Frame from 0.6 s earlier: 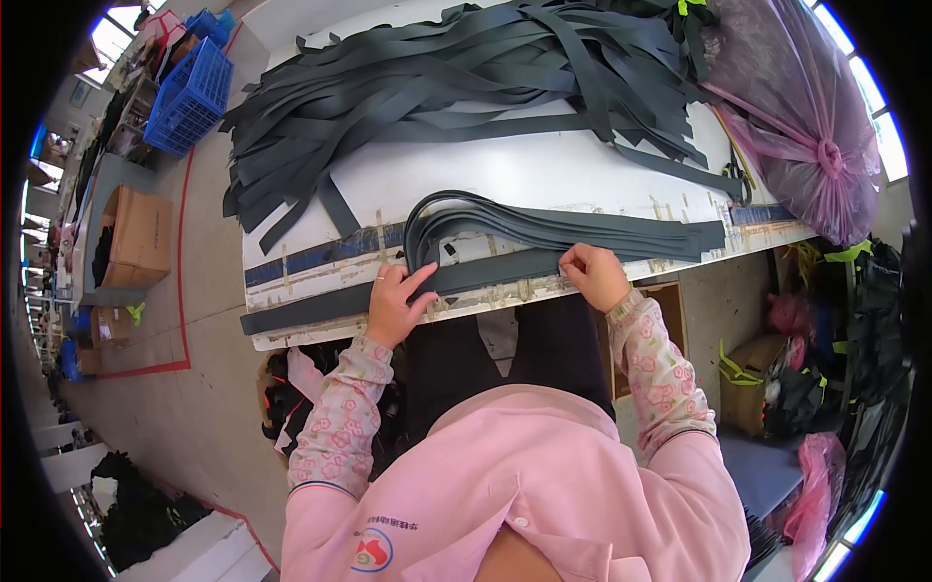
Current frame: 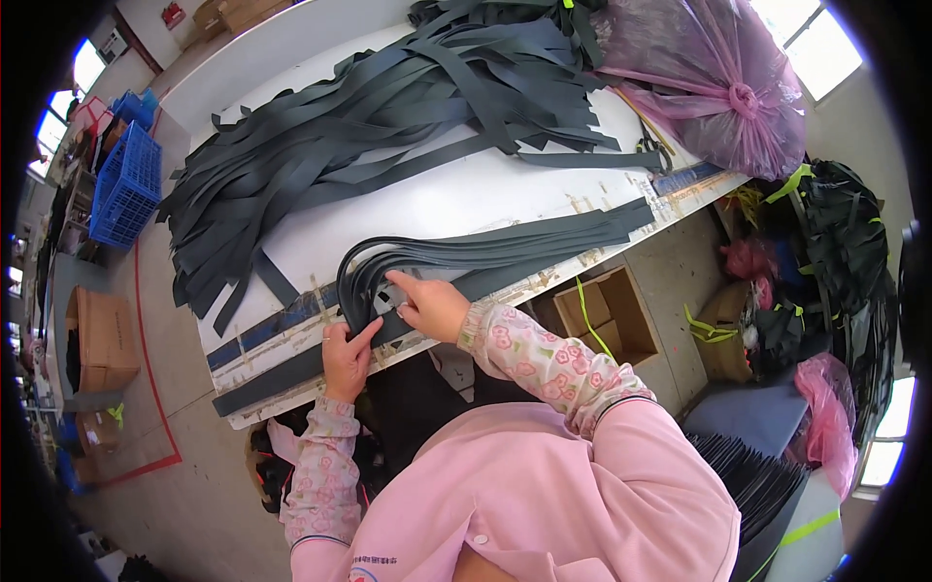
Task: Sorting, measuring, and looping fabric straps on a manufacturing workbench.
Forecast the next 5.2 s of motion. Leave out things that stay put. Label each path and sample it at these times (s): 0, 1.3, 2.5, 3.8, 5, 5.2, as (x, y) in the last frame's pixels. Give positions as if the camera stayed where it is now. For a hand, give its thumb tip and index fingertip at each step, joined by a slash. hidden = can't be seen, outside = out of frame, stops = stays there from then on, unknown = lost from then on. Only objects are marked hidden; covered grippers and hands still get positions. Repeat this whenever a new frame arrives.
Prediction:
left hand: (371, 339)/(377, 318) (389, 345)/(382, 314) (379, 335)/(382, 311) stops
right hand: (402, 310)/(392, 281) (510, 280)/(510, 279) (398, 317)/(400, 311) (503, 279)/(503, 277) (400, 334)/(400, 330) (396, 335)/(397, 333)

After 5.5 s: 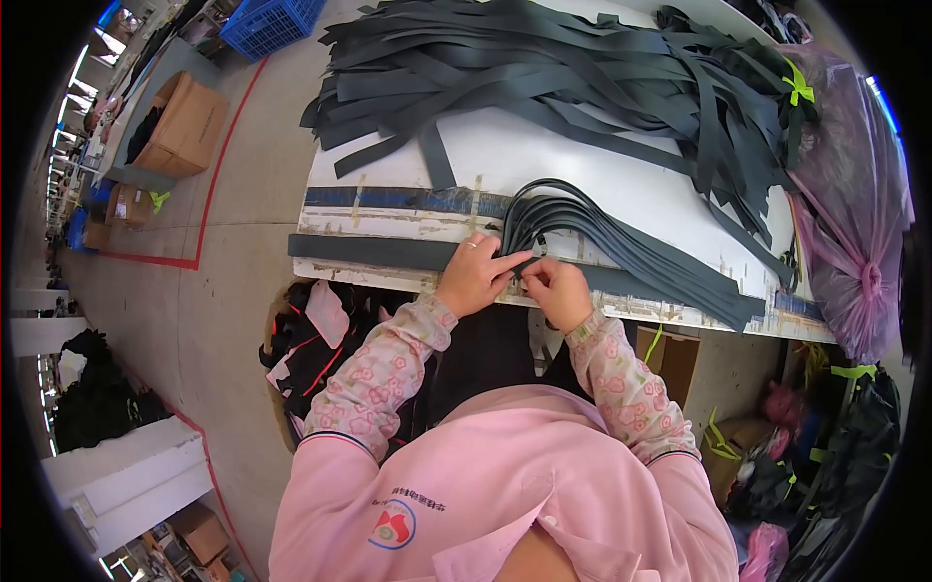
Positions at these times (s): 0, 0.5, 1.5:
right hand: (535, 278)/(534, 276) (636, 293)/(636, 290) (595, 300)/(591, 293)

